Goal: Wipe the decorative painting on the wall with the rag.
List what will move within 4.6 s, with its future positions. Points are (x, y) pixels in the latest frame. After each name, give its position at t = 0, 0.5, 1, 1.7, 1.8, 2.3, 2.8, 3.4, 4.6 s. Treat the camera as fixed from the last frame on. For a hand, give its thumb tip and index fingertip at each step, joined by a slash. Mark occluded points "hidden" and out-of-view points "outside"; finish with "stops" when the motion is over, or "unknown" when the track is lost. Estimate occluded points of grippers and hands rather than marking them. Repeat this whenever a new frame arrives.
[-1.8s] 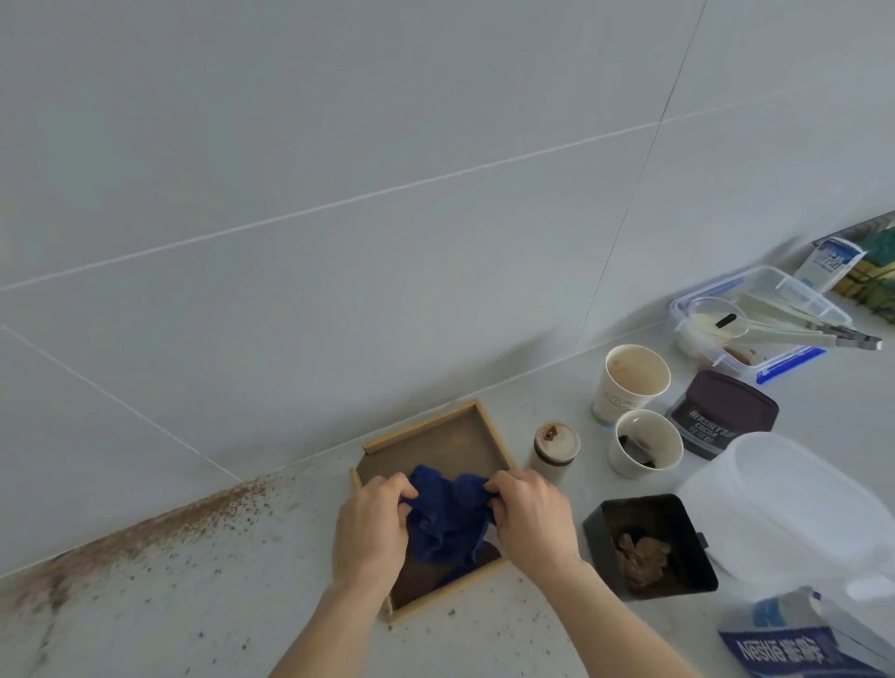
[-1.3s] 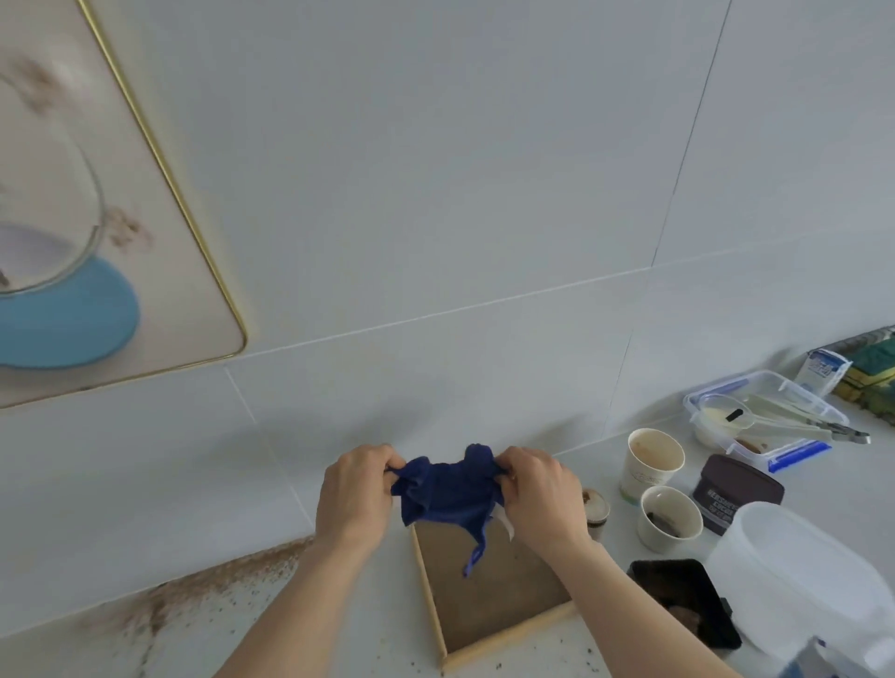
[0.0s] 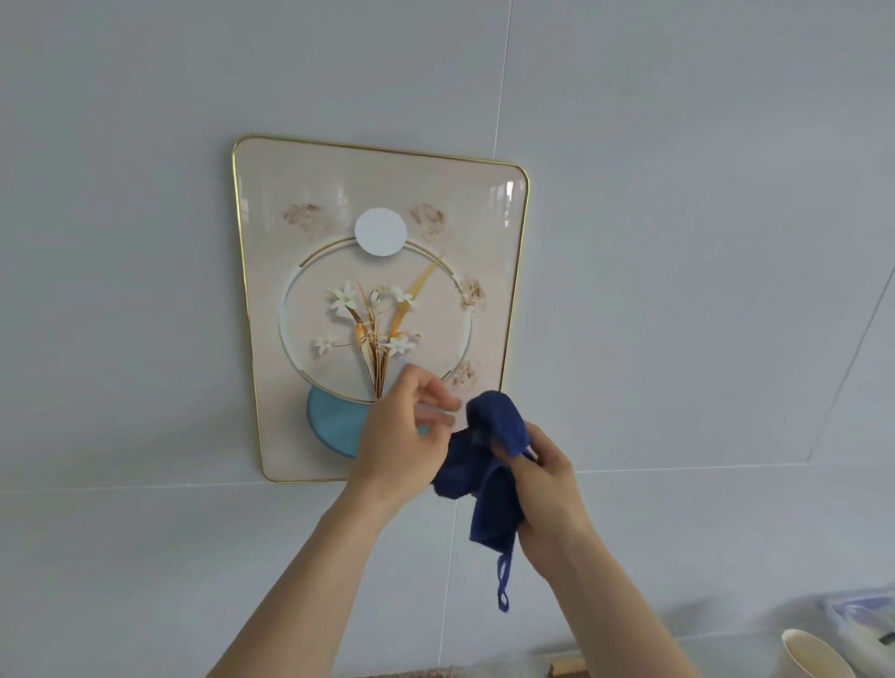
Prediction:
dark blue rag: (487, 461) (467, 360) (470, 400) (473, 374) (475, 396) (489, 448) (459, 294) (483, 310) (492, 284)
left hand: (434, 423)/(444, 401) (425, 345)/(426, 303) (421, 347)/(423, 302) (424, 349)/(421, 302) (424, 350)/(422, 301) (430, 350)/(420, 298) (413, 315)/(409, 256) stops
right hand: (492, 447)/(486, 427) (483, 381)/(465, 341) (447, 405)/(445, 398) (479, 377)/(465, 366) (476, 394)/(463, 389) (497, 444)/(479, 429) (447, 313)/(451, 283) (494, 318)/(481, 300) (511, 298)/(497, 276)

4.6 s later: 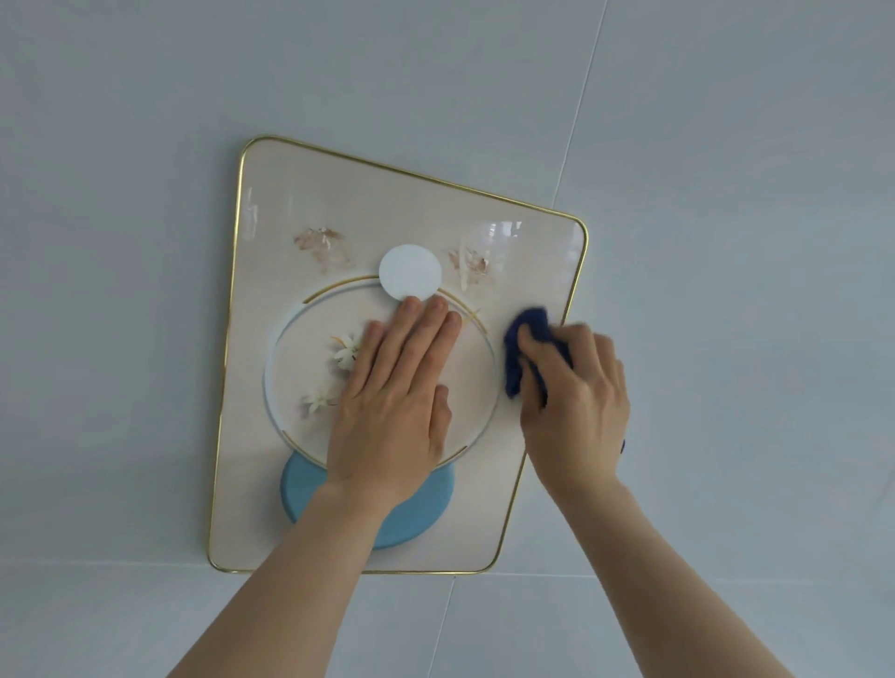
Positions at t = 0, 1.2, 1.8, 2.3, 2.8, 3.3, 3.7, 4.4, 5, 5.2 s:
dark blue rag: (531, 352) (498, 239) (489, 277) (488, 391) (383, 254) (329, 254) (351, 230) (385, 223) (395, 315) (384, 209)
left hand: (434, 380)/(442, 308) (458, 375)/(415, 259) (458, 375)/(414, 259) (462, 380)/(418, 249) (337, 353)/(235, 185) (336, 352)/(235, 198) stops
right hand: (548, 370)/(536, 343) (500, 257)/(489, 226) (504, 291)/(486, 262) (502, 417)/(486, 394) (390, 276)/(376, 243) (347, 265)/(323, 232) (331, 238)/(341, 212) (397, 253)/(377, 206) (404, 332)/(381, 299) (395, 221)/(379, 191)

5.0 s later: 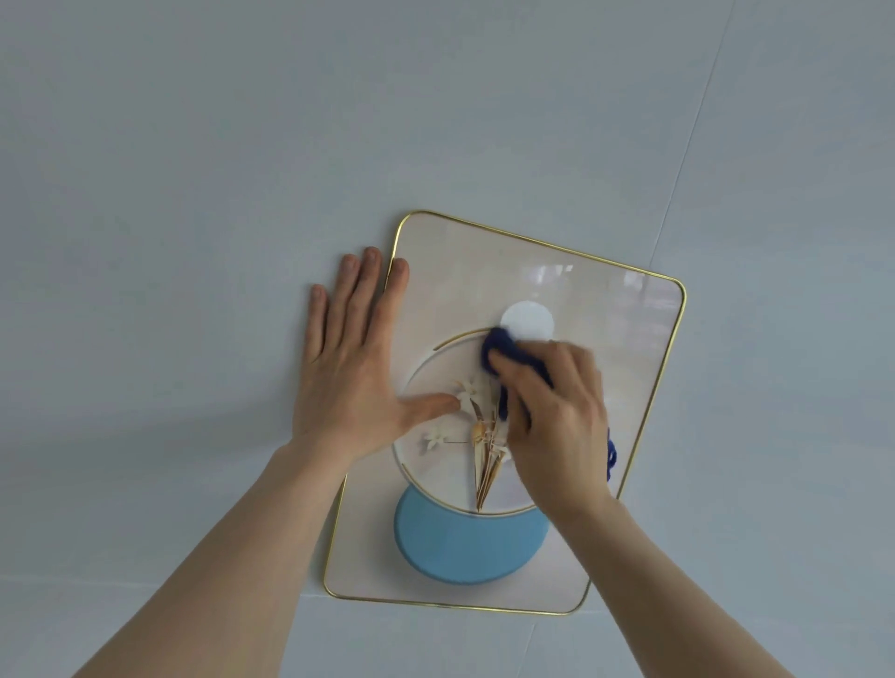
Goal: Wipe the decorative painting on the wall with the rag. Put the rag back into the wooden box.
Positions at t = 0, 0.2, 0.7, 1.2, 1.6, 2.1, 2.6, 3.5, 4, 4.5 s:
dark blue rag: (515, 363) (515, 271) (511, 371) (527, 435) (586, 609) (745, 644) outside outside outside outside
left hand: (460, 395)/(387, 254) (463, 394)/(387, 258) (458, 396)/(387, 257) (473, 411)/(424, 282) (573, 600)/(554, 485) (646, 567)/(640, 568) (792, 668)/(780, 669) outside outside outside
right hand: (522, 379)/(504, 349) (524, 282)/(511, 256) (519, 391)/(506, 354) (519, 411)/(504, 394) (547, 535)/(563, 542) outside/(788, 645) outside outside outside outside

